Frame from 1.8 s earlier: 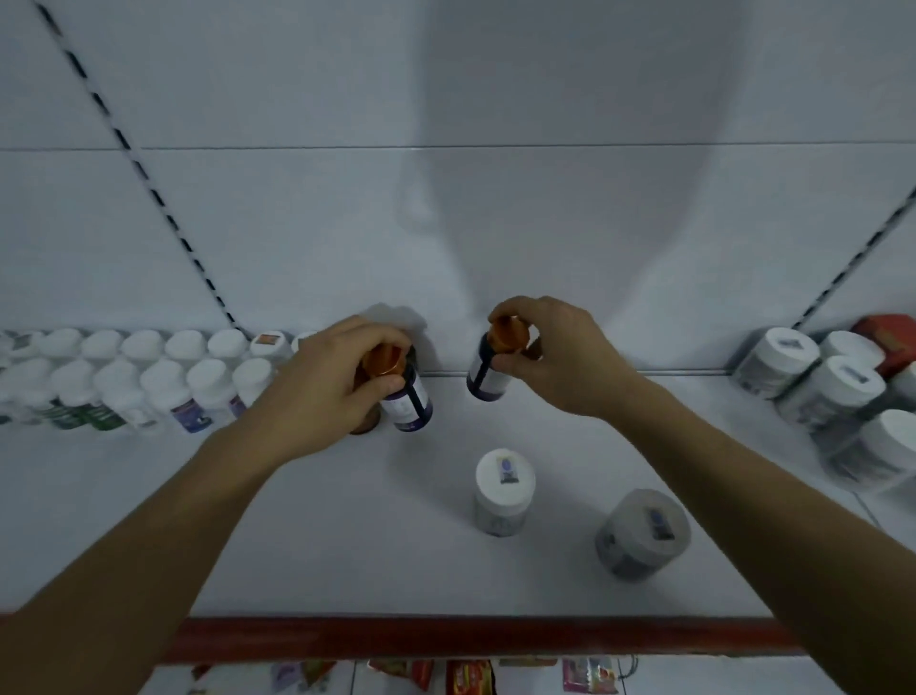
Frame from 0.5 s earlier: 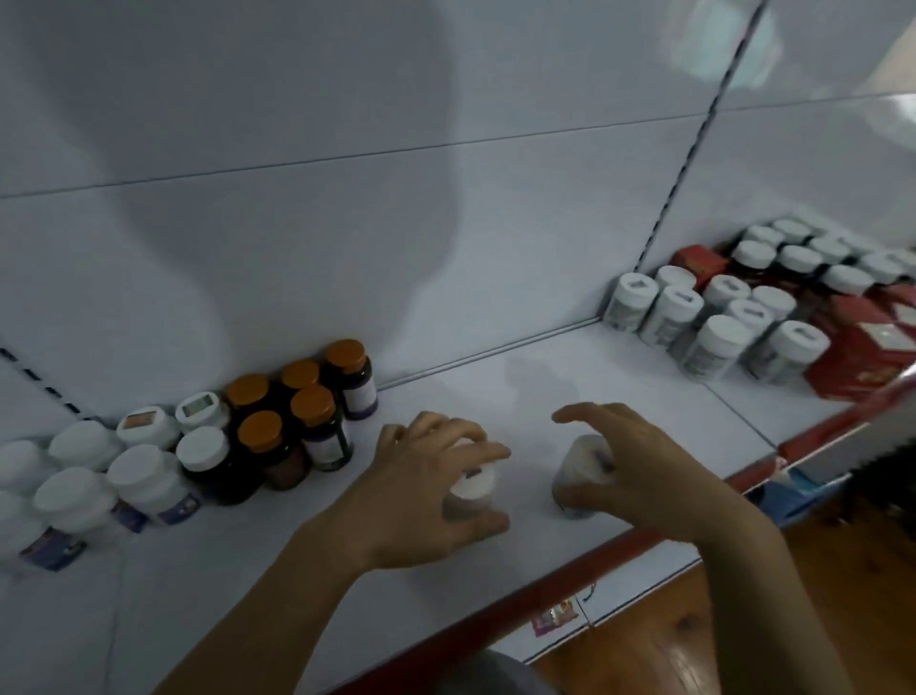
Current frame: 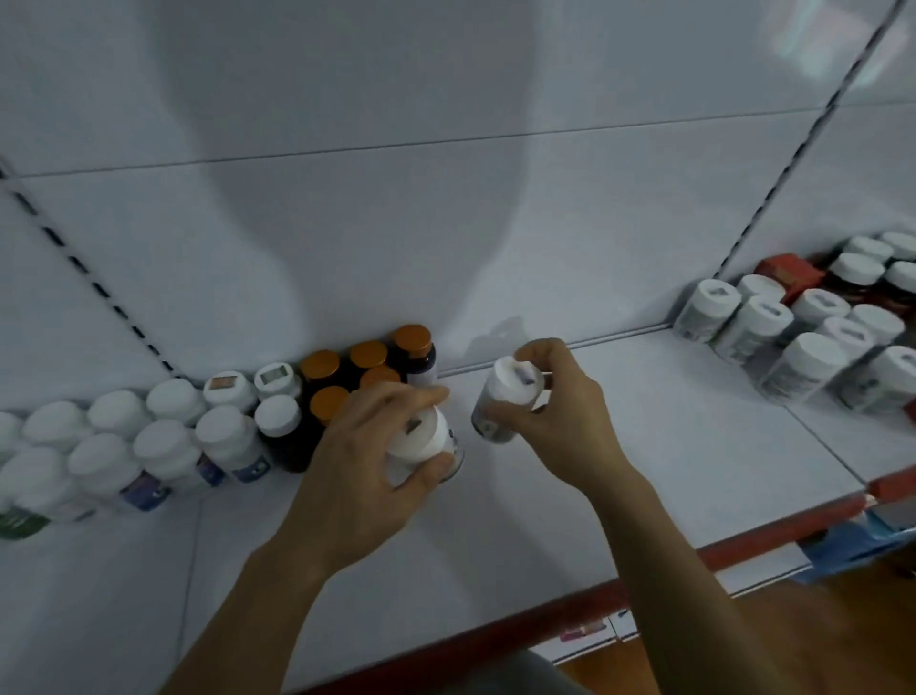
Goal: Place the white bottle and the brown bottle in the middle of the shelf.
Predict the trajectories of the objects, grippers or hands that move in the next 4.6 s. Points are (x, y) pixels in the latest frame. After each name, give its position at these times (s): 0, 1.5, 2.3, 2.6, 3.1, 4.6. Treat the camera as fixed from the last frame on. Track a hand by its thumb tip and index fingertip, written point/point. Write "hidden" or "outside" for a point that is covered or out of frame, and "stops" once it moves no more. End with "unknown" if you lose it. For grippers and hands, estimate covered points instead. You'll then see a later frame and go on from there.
white bottle with sticker on lid: (425, 443) (432, 397) (425, 393) stops
white bottle with sticker on lid: (507, 398) (457, 349) stops
white bottle with sticker on lid: (707, 310) (707, 310) (723, 302) (690, 318) (500, 395) (499, 345)
white bottle with plain lid: (803, 367) (803, 367) (808, 356) (820, 357) (599, 355) (488, 387)
left hand: (447, 455)/(444, 394) (423, 415)/(428, 391) (734, 314)/(752, 270) (713, 318)/(705, 283) (527, 384)/(475, 353) (484, 414)/(477, 386)
right hand: (486, 407)/(518, 362) (499, 398)/(501, 356) (789, 374)/(802, 333) (789, 370)/(807, 326) (584, 379)/(579, 325) (510, 383)/(513, 333)

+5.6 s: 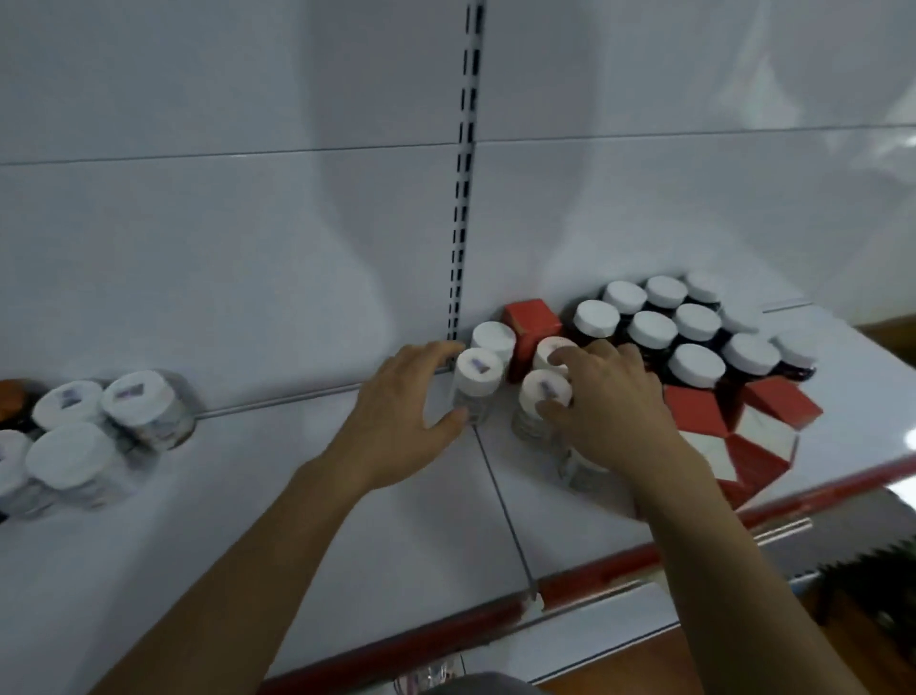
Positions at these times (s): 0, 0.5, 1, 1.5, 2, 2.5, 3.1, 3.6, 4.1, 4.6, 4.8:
white bottle with plain lid: (79, 464) (79, 464) (79, 464) (79, 464) (77, 464) (96, 457) (81, 458) stops
white bottle with sticker on lid: (475, 381) (406, 389) (58, 489) outside (214, 377) (208, 392) (200, 384) stops
white bottle with sticker on lid: (540, 403) (531, 392) (220, 432) (98, 447) (142, 443) stops
white bottle with plain lid: (492, 342) (492, 342) (492, 342) (492, 342) (492, 342) (492, 342) (492, 342) (495, 347) (303, 414) (108, 511) (104, 490)
white bottle with sticker on lid: (584, 471) (584, 471) (584, 471) (584, 471) (584, 471) (584, 471) (584, 471) (589, 434) (429, 379) (194, 430) (189, 430)
left hand: (467, 413)/(463, 355) (424, 405)/(401, 358) (88, 497)/(19, 442) outside (84, 484)/(82, 442) (83, 496)/(76, 446) (285, 411)/(306, 379) (494, 370)/(507, 339) (311, 415)/(292, 383) (110, 527)/(80, 492) (105, 509)/(76, 470)
right hand: (542, 399)/(555, 359) (522, 403)/(524, 351) (197, 456)/(197, 389) (50, 505)/(88, 387) (179, 409)/(218, 355) (196, 429)/(228, 375) (428, 406)/(449, 369) (572, 450)/(593, 392) (420, 392)/(453, 343) (180, 456)/(202, 383) (194, 468)/(219, 383)

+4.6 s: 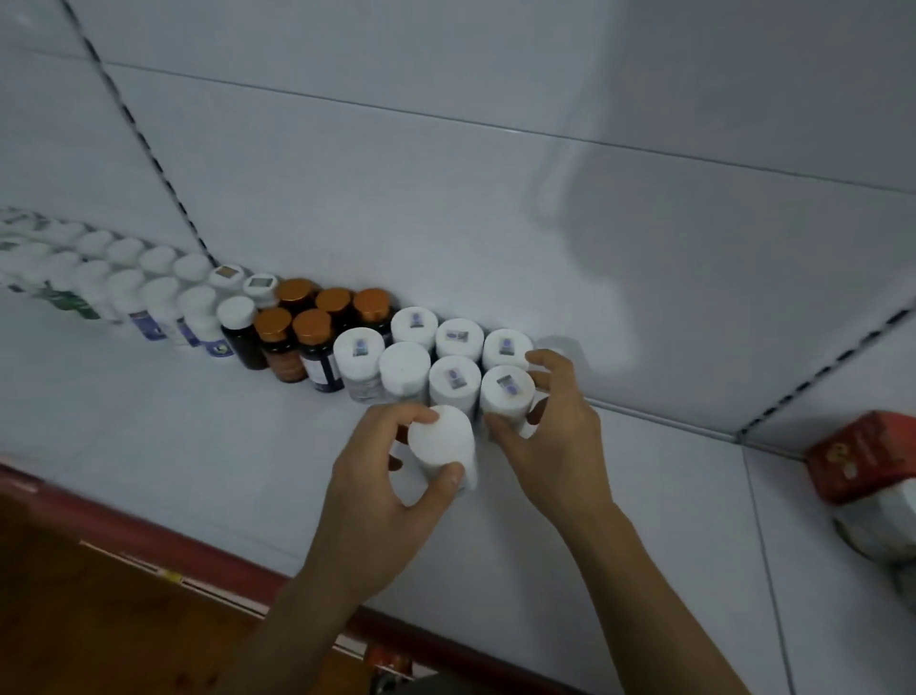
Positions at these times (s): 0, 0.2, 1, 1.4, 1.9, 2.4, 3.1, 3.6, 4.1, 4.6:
white bottle with plain lid: (445, 446) (448, 427) (560, 371) (556, 363) stops
white bottle with sticker on lid: (880, 522) (880, 522) (880, 522) (880, 522) (898, 519) (838, 513) (462, 464) (543, 426) (612, 388) (603, 394)
white bottle with plain lid: outside outside outside outside outside outside (561, 415) (558, 417) stops
left hand: (455, 467)/(434, 421) (456, 450)/(437, 401) (513, 414)/(513, 394) (535, 392)/(533, 377) (899, 531)/outside (913, 558)/(896, 492) (486, 489)/(478, 439) (557, 448)/(561, 386) (523, 436)/(522, 445) (517, 478)/(532, 452)
right hand: (484, 415)/(524, 358) (495, 433)/(543, 367) (533, 391)/(586, 354) (605, 434)/(629, 384) outside outside (544, 430)/(578, 379) (528, 483)/(579, 402) (584, 414)/(622, 378) (567, 448)/(628, 382)

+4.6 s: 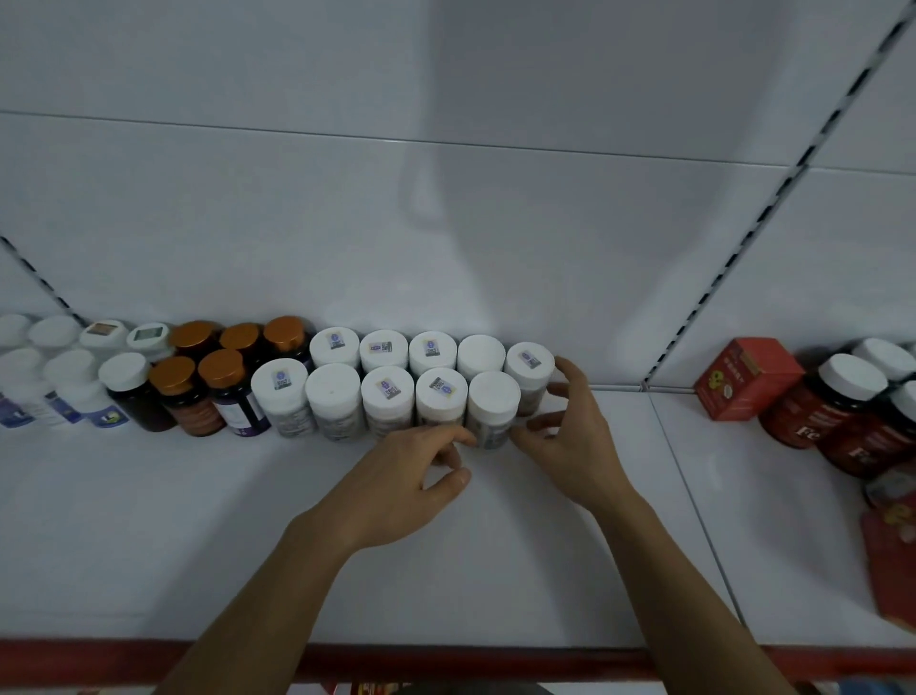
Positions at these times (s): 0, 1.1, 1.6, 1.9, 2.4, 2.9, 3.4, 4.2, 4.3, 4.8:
white bottle with sticker on lid: (283, 396) (284, 378) (299, 388) (320, 401) (326, 402) (337, 402) (335, 401) (331, 404) (328, 405) (325, 413)
white bottle with plain lid: (335, 398) (341, 401) (367, 404) (379, 399) stops
white bottle with sticker on lid: (388, 398) (388, 398) (388, 398) (416, 415) (428, 403) stops
white bottle with sticker on lid: (441, 396) (439, 403) (463, 404) (468, 404) (476, 405) stops
white bottle with sticker on lid: (528, 374) (526, 356) stops
white bottle with plain lid: (491, 407) (480, 398) (505, 410) (531, 407) (531, 407) (523, 409) (534, 406) stops
left hand: (468, 469)/(478, 442) (301, 438)/(330, 383) (350, 439)/(347, 390) (340, 430)/(336, 384) (368, 433)/(306, 355) (384, 437)/(322, 353) (387, 436)/(322, 349) (385, 441)/(324, 368) (382, 442)/(326, 365) (272, 491)/(269, 470)
right hand: (508, 431)/(547, 358) (448, 425)/(441, 384) (467, 422)/(475, 386) (409, 435)/(422, 396) (411, 430)/(433, 381) (490, 429)/(497, 388) (514, 433)/(555, 360) (478, 438)/(535, 357) (473, 438)/(541, 356) (486, 436)/(497, 400)

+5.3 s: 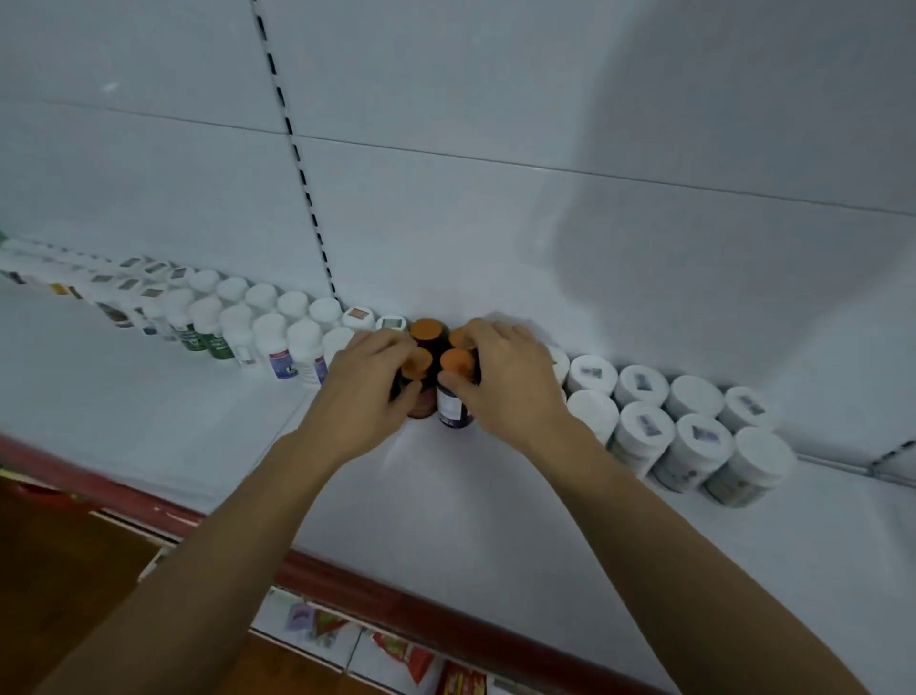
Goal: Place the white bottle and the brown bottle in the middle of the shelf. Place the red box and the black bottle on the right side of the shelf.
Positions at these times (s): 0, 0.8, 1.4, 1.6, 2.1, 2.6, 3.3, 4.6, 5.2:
brown bottle with orange cap and white-purple label: (455, 388) (482, 392) stops
brown bottle with orange cap and brown label: (419, 383) (419, 384) (436, 381) (440, 384) (437, 385) (430, 380) stops
small red box: outside outside outside outside outside outside outside (793, 523) (743, 522)
small red box: hidden hidden hidden hidden hidden outside outside outside (887, 459)
left hand: (412, 385)/(422, 368) (418, 382)/(418, 357) (429, 378)/(430, 353) (432, 385)/(435, 358) (441, 385)/(446, 362) (655, 511)/(665, 504) outside outside/(910, 483) (857, 557)/(819, 486)
right hand: (445, 374)/(462, 351) (474, 345)/(485, 333) (456, 348)/(469, 328) (461, 334)/(464, 318) (620, 408)/(630, 388) outside outside outside (854, 465)/(905, 438)

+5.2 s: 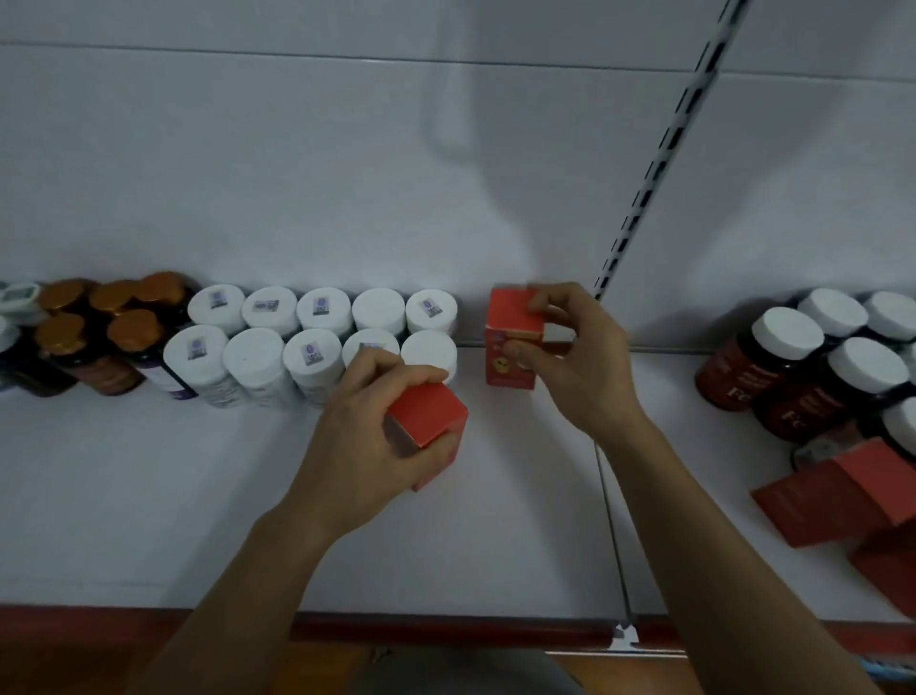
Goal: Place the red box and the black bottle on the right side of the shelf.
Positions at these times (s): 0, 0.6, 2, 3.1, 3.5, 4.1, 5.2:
small red box: (426, 426) (448, 401) (542, 316) stops
small red box: (514, 337) (484, 311) stops
small red box: (837, 494) (837, 494) (837, 494) (577, 410) (529, 425) (518, 433) (504, 426)
small red box: (890, 563) (890, 563) (890, 563) (806, 495) (659, 453) (627, 374) (587, 329)
left hand: (458, 443)/(447, 379) (458, 403)/(439, 345) (652, 347)/(668, 334) (610, 384)/(626, 362) (540, 420)/(569, 392) (520, 447)/(547, 411) (499, 430)/(529, 391)
right hand: (508, 347)/(533, 312) (496, 396)/(519, 328) (860, 437)/(889, 386) (782, 460)/(801, 418) (676, 480)/(605, 426) (611, 382)/(634, 334) (564, 348)/(614, 288)

